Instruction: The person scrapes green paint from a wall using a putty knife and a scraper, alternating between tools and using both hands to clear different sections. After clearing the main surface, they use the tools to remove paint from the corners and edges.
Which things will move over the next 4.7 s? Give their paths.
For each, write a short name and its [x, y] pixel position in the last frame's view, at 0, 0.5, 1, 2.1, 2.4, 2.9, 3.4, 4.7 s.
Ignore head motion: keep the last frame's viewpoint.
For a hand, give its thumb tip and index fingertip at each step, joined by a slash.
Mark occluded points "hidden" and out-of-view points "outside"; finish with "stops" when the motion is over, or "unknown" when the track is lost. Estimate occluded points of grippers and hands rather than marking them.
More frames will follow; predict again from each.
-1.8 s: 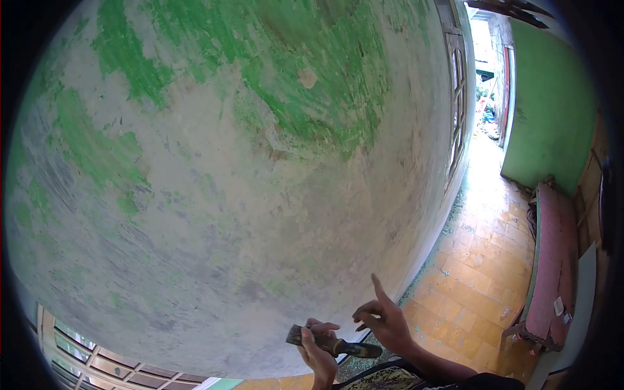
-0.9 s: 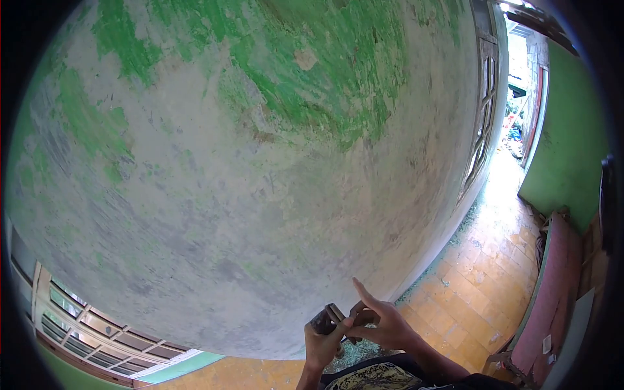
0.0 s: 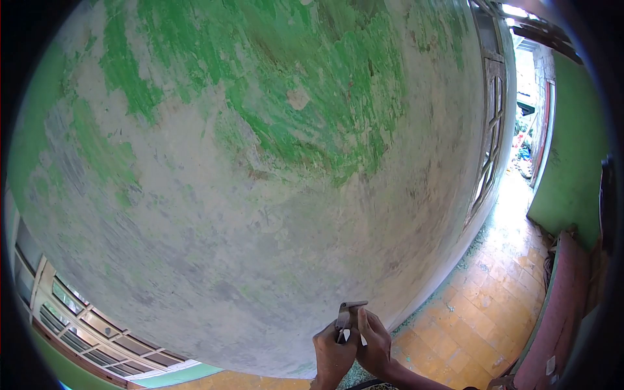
putty knife with black handle: [342, 326] [281, 349] [231, 356] [212, 346] [211, 345] [211, 341] [209, 337] hidden
folded grey sandpaper: [354, 310] [374, 105] [318, 82] [238, 92] [315, 128] [325, 10] [244, 5] [192, 131]
left hand: [354, 326]/[352, 323] [295, 330]/[291, 319] [241, 339]/[241, 336] [219, 325]/[230, 333] [217, 327]/[226, 338] [220, 326]/[230, 334] [220, 326]/[231, 334] [229, 343]/[233, 350]
right hand: [351, 331]/[359, 304] [386, 131]/[380, 108] [304, 120]/[301, 92] [245, 158]/[236, 108] [318, 162]/[311, 126] [309, 35]/[310, 15] [238, 51]/[238, 26] [212, 154]/[215, 126]

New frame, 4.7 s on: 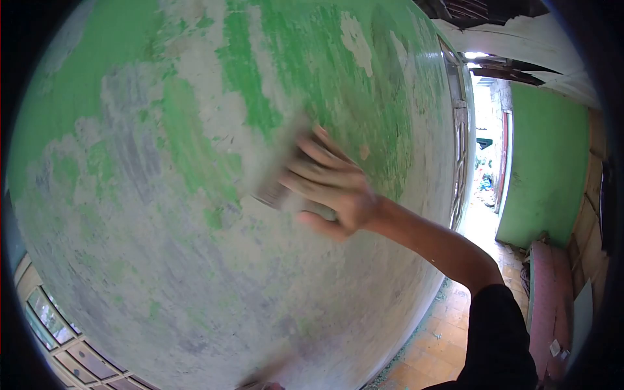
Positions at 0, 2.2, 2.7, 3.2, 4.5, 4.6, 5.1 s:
folded grey sandpaper: [283, 162] hidden hidden hidden [280, 134] [337, 29] [278, 84]

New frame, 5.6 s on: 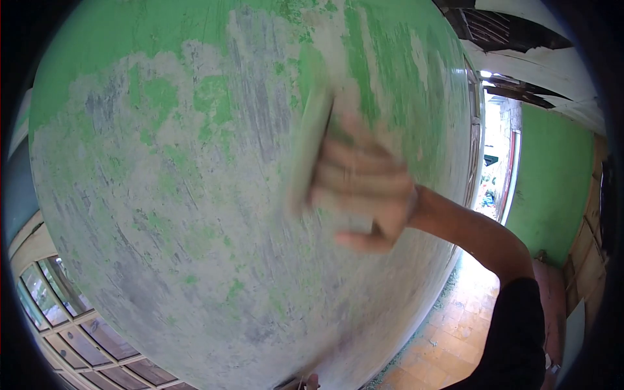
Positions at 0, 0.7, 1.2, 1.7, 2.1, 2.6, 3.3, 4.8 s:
putty knife with black handle: [295, 384] [296, 389] [295, 389] [294, 386] [293, 384] [292, 381] outside [349, 386]
folded grey sandpaper: [311, 151] [345, 152] [421, 75] [422, 113] [405, 167] [449, 157] [443, 175] [425, 222]
left hand: [310, 374]/[311, 387] [313, 378]/outside [313, 378]/outside [313, 372]/[313, 387] [309, 370]/[315, 384] [306, 372]/[310, 381] [306, 377]/[310, 383] [361, 373]/[362, 380]
right hand: [354, 108]/[337, 83] [383, 120]/[376, 99] [410, 107]/[406, 93] [423, 138]/[418, 127] [427, 156]/[427, 142] [431, 186]/[431, 176] [427, 205]/[427, 191] [427, 236]/[424, 232]

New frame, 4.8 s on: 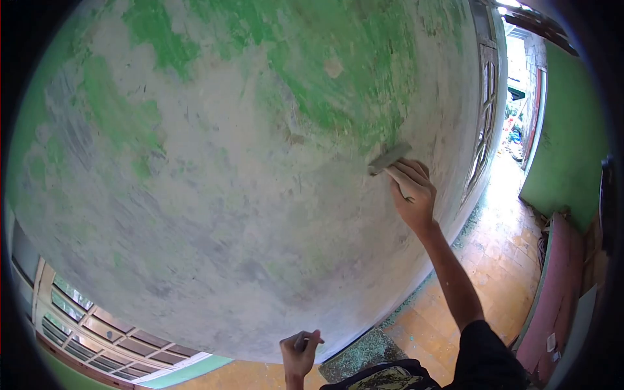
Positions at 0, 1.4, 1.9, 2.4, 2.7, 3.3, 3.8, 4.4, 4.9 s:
putty knife with black handle: [301, 342] [398, 277] [381, 178] [371, 163] [370, 164] [371, 178] [368, 178] [359, 186] [362, 184]
folded grey sandpaper: [389, 159] [321, 250] [359, 192] [358, 174] [358, 171] [362, 187] [356, 181] [312, 203] [320, 171]
left hand: [315, 330]/[318, 338] [324, 254]/[313, 233] [347, 182]/[353, 145] [332, 171]/[339, 128] [332, 169]/[337, 127] [333, 181]/[341, 140] [330, 173]/[342, 133] [339, 174]/[332, 180] [333, 143]/[351, 151]
right hand: [393, 177]/[386, 173] [406, 293]/[398, 264] [388, 192]/[373, 152] [383, 184]/[364, 150] [382, 180]/[361, 148] [380, 191]/[360, 156] [373, 189]/[354, 153] [369, 200]/[348, 161] [370, 198]/[350, 159]

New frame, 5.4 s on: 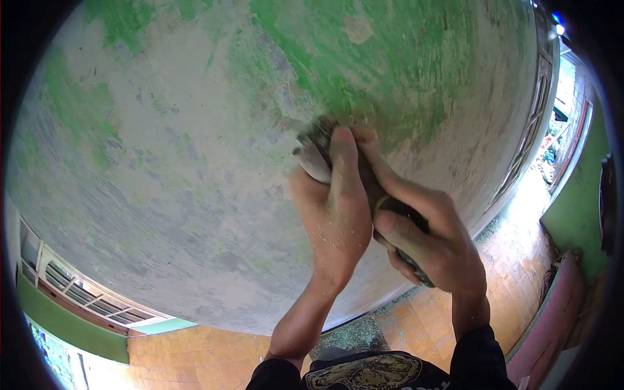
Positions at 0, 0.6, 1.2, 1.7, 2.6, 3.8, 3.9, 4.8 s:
putty knife with black handle: [372, 193] [379, 190] [379, 197] [376, 207] [371, 202] [373, 205] [374, 203] [376, 200]
folded grey sandpaper: [313, 160] [315, 156] [316, 164] [316, 172] [310, 161] [311, 162] [312, 162] [316, 160]
left hand: [342, 126]/[364, 135] [340, 125]/[367, 139] [342, 137]/[367, 153] [345, 142]/[366, 151] [340, 135]/[365, 151] [341, 136]/[363, 150] [341, 140]/[363, 155] [341, 134]/[364, 151]
right hand: [380, 216]/[363, 149] [387, 215]/[367, 153] [385, 220]/[366, 168] [380, 226]/[364, 168] [377, 224]/[360, 168] [378, 221]/[360, 169] [378, 226]/[360, 176] [380, 221]/[361, 168]

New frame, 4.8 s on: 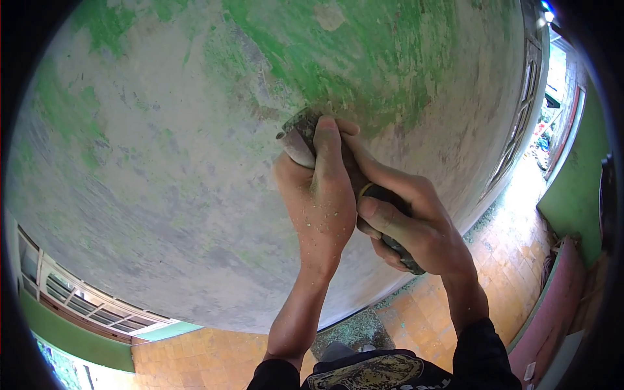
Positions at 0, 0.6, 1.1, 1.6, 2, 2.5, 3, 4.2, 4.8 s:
putty knife with black handle: [359, 184] [352, 182] [350, 168] [360, 176] [360, 179] [361, 180] [359, 181] [364, 196] [369, 136]
folded grey sandpaper: [296, 147] [285, 144] [278, 129] [289, 142] [295, 145] [291, 141] [292, 137] [308, 157] [218, 316]
left hand: [319, 120]/[345, 136] [318, 119]/[343, 134] [312, 107]/[339, 121] [320, 112]/[349, 126] [326, 112]/[345, 119] [319, 108]/[347, 123] [320, 103]/[347, 118] [332, 132]/[355, 142] [217, 295]/[234, 291]
right hand: [364, 205]/[343, 153] [361, 204]/[340, 150] [362, 200]/[338, 140] [370, 205]/[349, 148] [372, 203]/[349, 144] [369, 194]/[344, 152] [365, 191]/[342, 156] [369, 215]/[351, 166] [396, 169]/[358, 101]

